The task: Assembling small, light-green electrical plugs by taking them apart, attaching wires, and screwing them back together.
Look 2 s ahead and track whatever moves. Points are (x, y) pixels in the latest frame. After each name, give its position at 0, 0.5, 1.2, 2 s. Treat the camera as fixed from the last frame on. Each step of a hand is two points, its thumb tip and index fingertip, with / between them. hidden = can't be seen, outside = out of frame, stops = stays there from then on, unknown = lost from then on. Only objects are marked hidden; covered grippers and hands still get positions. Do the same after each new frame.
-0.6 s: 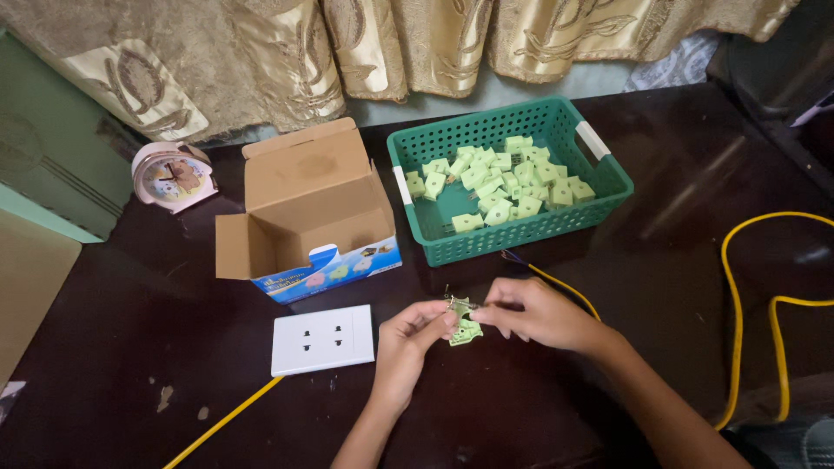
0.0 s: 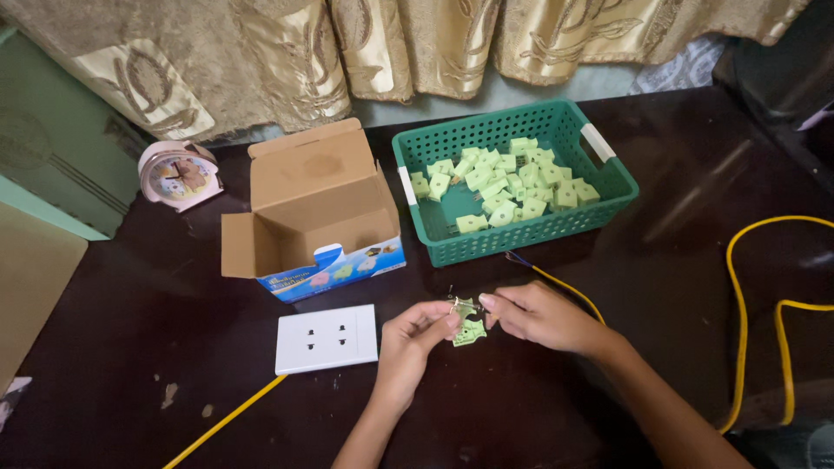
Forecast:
left hand: (456, 318)/(457, 310) (452, 318)/(454, 311) (450, 316)/(457, 305) (443, 345)/(456, 338)
right hand: (485, 301)/(490, 330) (478, 312)/(496, 324) (480, 309)/(493, 322) (491, 307)/(504, 297)

